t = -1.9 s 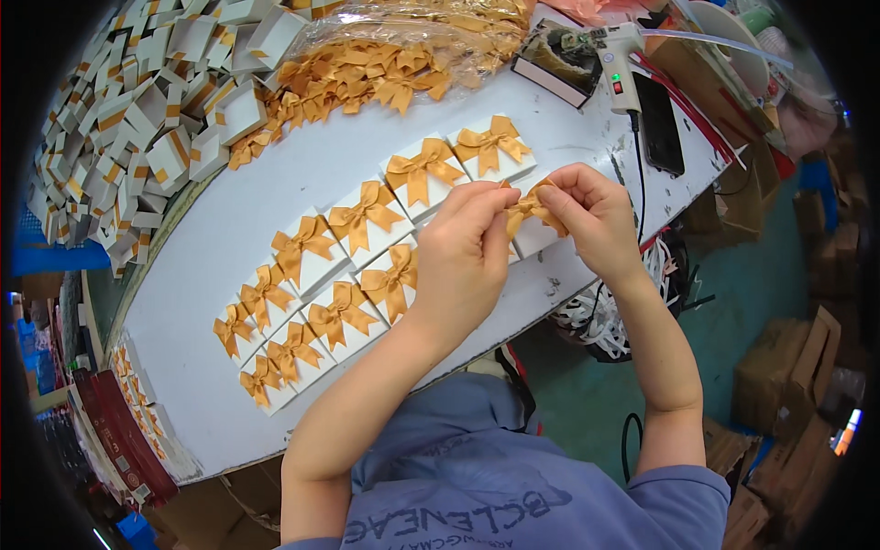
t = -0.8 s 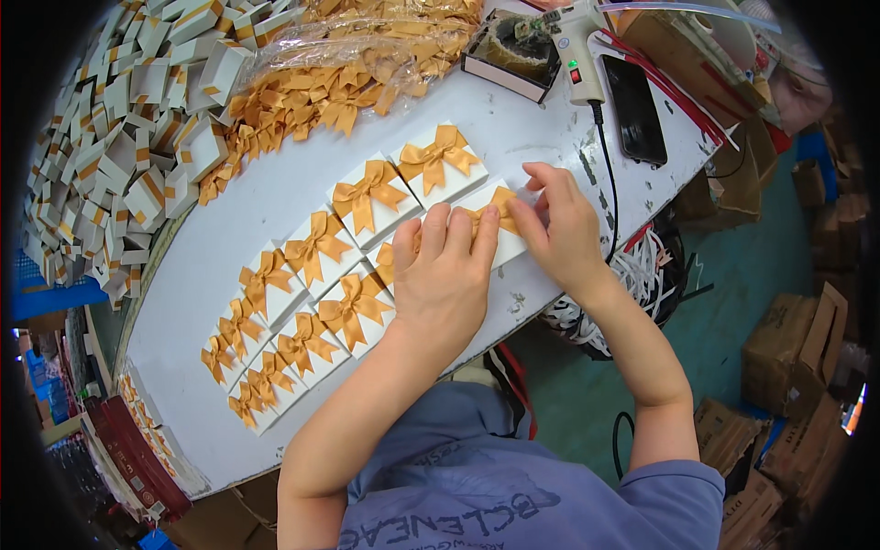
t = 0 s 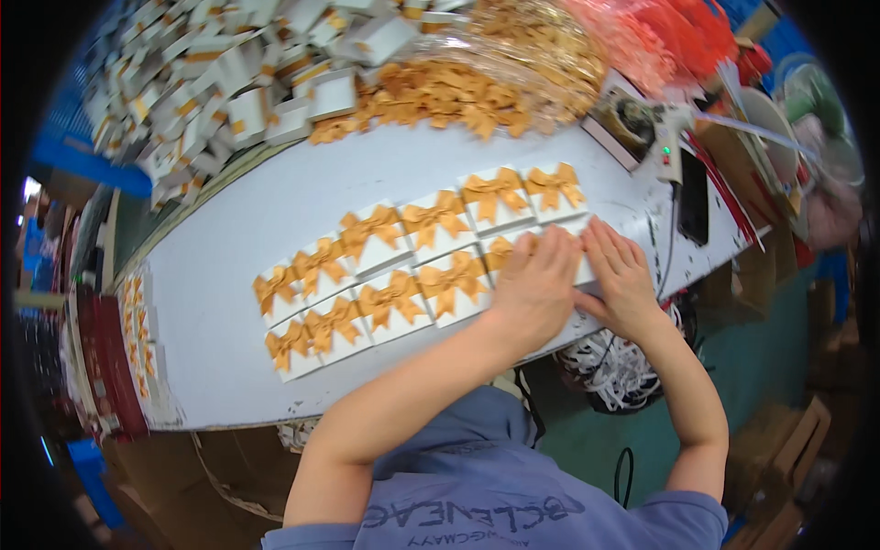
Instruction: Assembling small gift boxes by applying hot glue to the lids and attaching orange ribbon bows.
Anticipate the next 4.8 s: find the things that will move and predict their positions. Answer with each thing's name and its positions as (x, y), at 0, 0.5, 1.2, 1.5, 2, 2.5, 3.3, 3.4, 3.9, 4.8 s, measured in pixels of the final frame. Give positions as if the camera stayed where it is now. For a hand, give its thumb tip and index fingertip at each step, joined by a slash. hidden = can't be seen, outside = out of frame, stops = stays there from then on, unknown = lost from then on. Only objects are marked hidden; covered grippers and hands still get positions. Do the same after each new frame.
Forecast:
orange ribbon bow: (565, 244) (567, 250) (567, 250) (567, 250) (567, 250) (567, 250) (567, 250) (567, 250) (567, 250) (501, 274)
white lid with orange bow: (278, 291) (278, 291) (289, 285) (256, 304) (173, 397) (162, 382) (157, 388) stops
white lid with orange bow: (581, 255) (581, 255) (581, 255) (581, 255) (581, 255) (581, 255) (581, 255) (581, 255) (581, 255) (520, 277)
left hand: (571, 294)/(574, 246) (343, 336)/(301, 289) (345, 289)/(304, 244) (268, 311)/(239, 283) (168, 380)/(148, 384) (165, 359)/(138, 360) (374, 299)/(327, 234) (366, 291)/(328, 229) (396, 265)/(376, 225) (342, 311)/(309, 257)
right hand: (574, 299)/(587, 233) (427, 307)/(417, 222) (352, 317)/(324, 249) (362, 311)/(337, 241) (356, 308)/(335, 237) (364, 301)/(345, 226) (484, 205)/(486, 130) (521, 210)/(528, 154) (556, 211)/(564, 158) (485, 226)/(483, 161)

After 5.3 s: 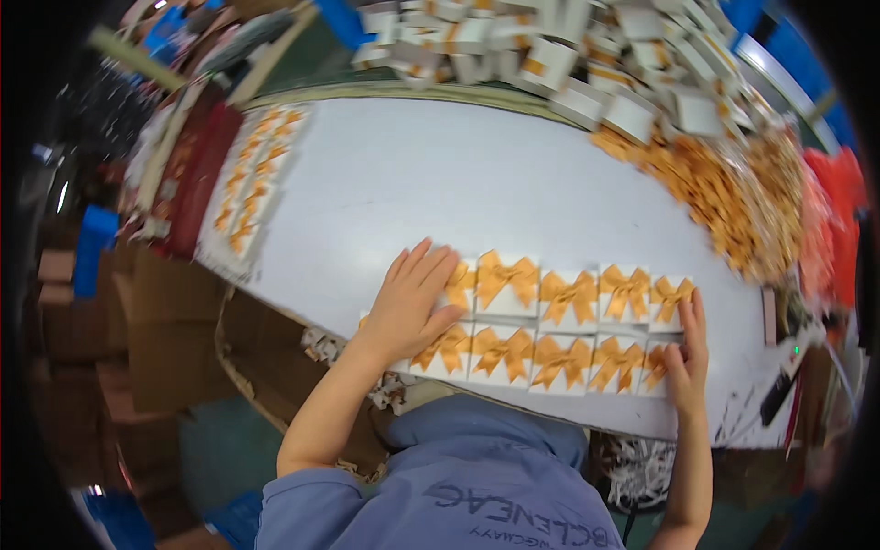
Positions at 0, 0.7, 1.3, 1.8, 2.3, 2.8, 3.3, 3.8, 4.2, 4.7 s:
white lid with orange bow: (243, 236) (240, 245) (250, 226) (256, 210) stops
white lid with orange stripe: hidden hidden hidden hidden hidden hidden hidden (430, 209) (429, 231) (432, 267)
white lid with orange stripe: hidden hidden hidden hidden hidden hidden (483, 211) (493, 298) (525, 324) (525, 324)
white lid with orange stripe: hidden hidden hidden hidden hidden hidden hidden hidden (569, 286) (601, 335)
white lid with orange stripe: hidden hidden hidden hidden hidden hidden hidden (610, 240) (635, 255) (635, 255)
left hand: (447, 309)/(446, 256) (264, 265)/(218, 237) (273, 231)/(240, 215) (272, 206)/(243, 195) (376, 41)/(362, 50) (420, 76)/(422, 81) (490, 201)/(488, 179) (481, 331)/(478, 273) (414, 259)/(413, 255) (427, 295)/(425, 251)
right hand: (668, 345)/(681, 296) (445, 336)/(438, 284) (479, 321)/(481, 271) (475, 323)/(477, 276) (465, 333)/(467, 287) (530, 41)/(552, 35) (533, 181)/(515, 139) (639, 282)/(631, 288) (582, 298)/(583, 289) (635, 307)/(632, 310)

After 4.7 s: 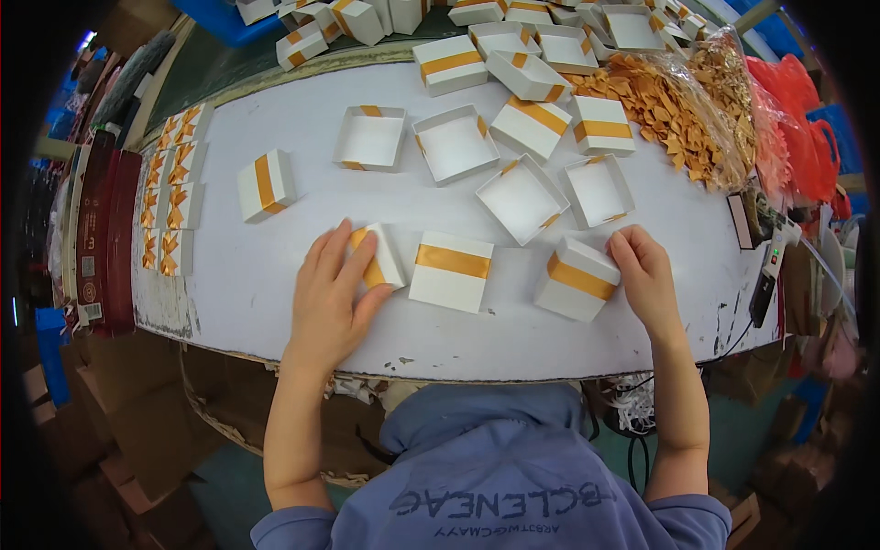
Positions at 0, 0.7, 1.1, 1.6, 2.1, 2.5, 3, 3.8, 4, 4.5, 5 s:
white lid with orange stripe: (265, 186) (265, 181) (303, 233) (336, 290) (375, 310) (362, 310) stops
white lid with orange stripe: (375, 258) (431, 296) stops
white lid with orange stripe: (577, 279) (567, 312) stops
white lid with orange stripe: (523, 199) (514, 190) (524, 191) (533, 194) (624, 303) stops
white lid with orange stripe: (371, 137) (371, 137) (371, 137) (371, 137) (371, 137) (371, 137) (384, 192) (325, 208) (331, 197) (329, 193) (332, 176)
white lid with orange stripe: (455, 143) (455, 143) (455, 143) (455, 143) (455, 143) (455, 143) (458, 143) (400, 163) (400, 163) (400, 163) (412, 170)
white lid with orange stripe: (598, 191) (598, 191) (598, 191) (598, 191) (598, 191) (610, 205) (604, 176) (604, 176) (593, 191) (523, 190) (518, 185)
white lid with orange stripe: (531, 126) (531, 126) (531, 126) (531, 126) (531, 126) (531, 126) (531, 126) (531, 126) (531, 126) (531, 126) (510, 114)
left hand: (379, 287)/(363, 239) (287, 198)/(247, 172) (311, 261)/(271, 236) (357, 342)/(340, 248) (403, 363)/(387, 257) (423, 194)/(417, 145) (418, 139)/(415, 164) (312, 190)/(286, 168) (312, 205)/(304, 141) (331, 191)/(297, 167) (478, 228)/(472, 146)
right hand: (607, 242)/(604, 245) (533, 239)/(534, 223) (563, 155)/(554, 156) (563, 209)/(530, 164) (618, 299)/(644, 255) (614, 175)/(614, 195) (480, 157)/(477, 100) (504, 207)/(504, 142) (598, 232)/(595, 167) (537, 158)/(571, 157) (511, 143)/(535, 107)

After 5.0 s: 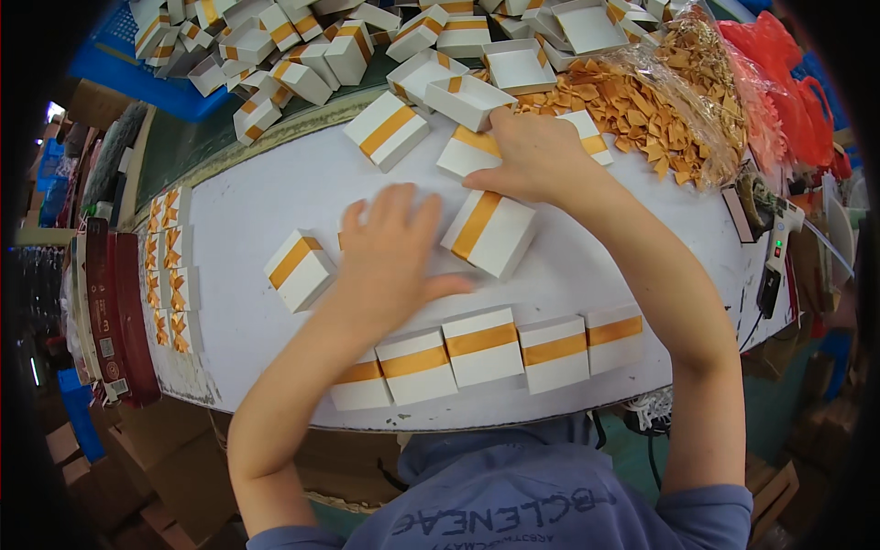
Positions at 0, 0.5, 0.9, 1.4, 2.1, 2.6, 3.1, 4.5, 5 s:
white lid with orange stripe: (359, 379) (359, 379) (359, 379) (359, 379) (359, 379) (359, 379) (408, 387) (454, 376) (454, 376)
white lid with orange stripe: (554, 355) (554, 355) (554, 355) (554, 355) (554, 355) (554, 355) (594, 346) hidden hidden
white lid with orange stripe: (615, 338) (615, 338) (615, 338) (615, 338) (615, 338) (615, 338) (631, 331) hidden hidden
white lid with orange stripe: (300, 269) (300, 269) (300, 269) (304, 267) (314, 266) (344, 324) (386, 323) (440, 309) (440, 309)
white lid with orange stripe: (378, 236) (372, 243) (345, 247) (354, 259) (359, 258) (393, 308) (452, 302) (508, 286) (508, 286)
white lid with orange stripe: (488, 231) (528, 218) (427, 236) (423, 239) (423, 239) (462, 288) (518, 279) hidden hidden
white lid with orange stripe: (472, 151) (478, 117) (535, 220) (495, 223) (495, 223) (531, 271) (583, 264) (629, 251) (629, 251)
white lid with orange stripe: (586, 140) (586, 140) (586, 140) (568, 154) (574, 196) (597, 262) (636, 253) (661, 245) hidden
white lid with orange stripe: (385, 131) (385, 131) (385, 131) (385, 131) (385, 131) (385, 131) (385, 131) (372, 387) (349, 382)
white lid with orange stripe: (469, 100) (461, 70) (477, 113) (477, 113) (477, 113) (477, 113) (477, 113) (346, 211) (311, 229)
left hand: (455, 282)/(434, 200) (558, 259)/(518, 209) (416, 284)/(424, 208) (348, 292)/(320, 223) (343, 299)/(318, 235) (368, 367)/(343, 290) (412, 375)/(379, 319) (357, 386)/(331, 362) (321, 249)/(291, 215)
right hand: (477, 185)/(497, 136) (485, 149)/(506, 96) (555, 247)/(536, 176) (593, 180)/(570, 138) (581, 180)/(609, 194) (611, 253)/(633, 261) (601, 330)/(619, 271) (355, 199)/(387, 185) (345, 247)/(349, 220)

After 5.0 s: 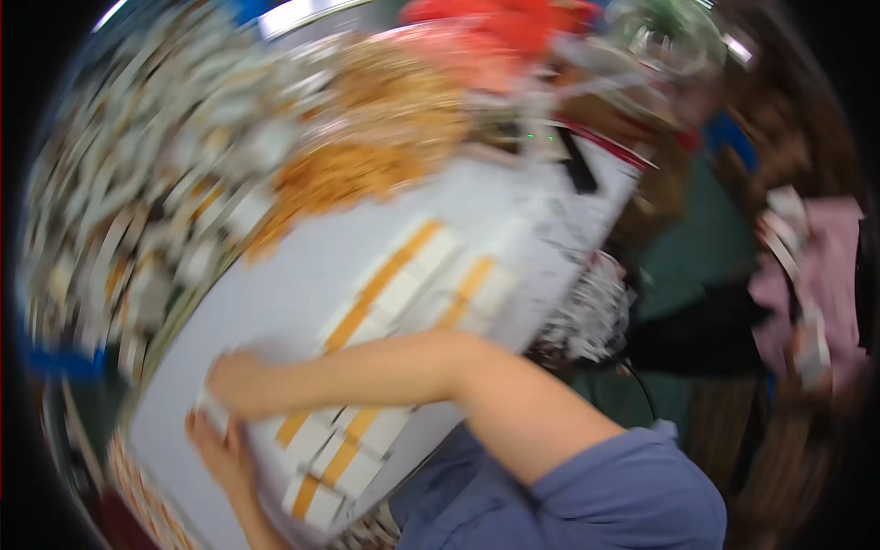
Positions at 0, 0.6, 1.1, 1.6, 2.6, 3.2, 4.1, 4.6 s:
white lid with orange stripe: hidden hidden (451, 322) (459, 325) (468, 311) (468, 311) (466, 300) (460, 295)
white lid with orange stripe: hidden hidden (478, 279) hidden hidden (493, 257) stops
white lid with orange stripe: hidden hidden (425, 239) (435, 238) (456, 226) (443, 218) stops
white lid with orange stripe: (312, 500) (317, 494) (321, 488) (337, 490) (336, 478) (336, 478) (339, 478) (331, 471)
white lid with orange stripe: (213, 410) (243, 439) (273, 466) (296, 458) (290, 441) (292, 439) stops
left hand: (231, 420)/(198, 408) (251, 496)/(215, 459) (309, 489)/(263, 461) (324, 479)/(287, 454) (157, 404)/(128, 391) (340, 456)/(285, 426) (351, 434)/(296, 407) (327, 455)/(272, 426)
right hand: (240, 409)/(231, 389) (319, 451)/(309, 441) (455, 274)/(448, 227) (441, 285)/(434, 239) (479, 263)/(461, 221) (538, 142)/(549, 131) (479, 277)/(461, 239) (542, 148)/(565, 127)

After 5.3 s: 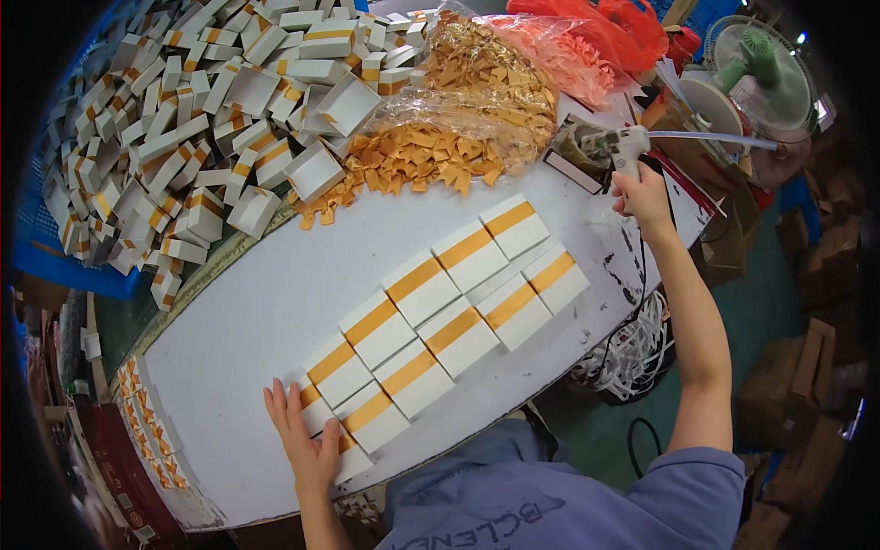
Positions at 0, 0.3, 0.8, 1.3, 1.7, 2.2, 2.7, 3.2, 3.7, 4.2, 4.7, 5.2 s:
hot glue gun: (623, 148) (650, 157) (548, 206) (348, 393) (348, 404) (396, 342) (439, 317) (495, 276) (545, 251) (589, 226) (607, 235) (406, 445)
left hand: (331, 424)/(294, 388) (336, 425)/(293, 392) (321, 420)/(274, 394) (333, 421)/(277, 395) (333, 421)/(278, 392) (357, 440)/(311, 411) (414, 432)/(376, 394) (453, 407)/(417, 362) (486, 384)/(456, 333) (521, 354)/(501, 301) (546, 370)/(520, 319) (387, 490)/(371, 483)
right hand: (618, 169)/(618, 170) (641, 188)/(650, 174) (572, 261)/(537, 222) (389, 429)/(372, 415) (385, 430)/(380, 418) (435, 391)/(420, 375) (464, 369)/(450, 351) (514, 329)/(497, 315) (552, 309)/(532, 291) (591, 270)/(575, 263) (624, 274)/(596, 271) (435, 477)/(427, 462)

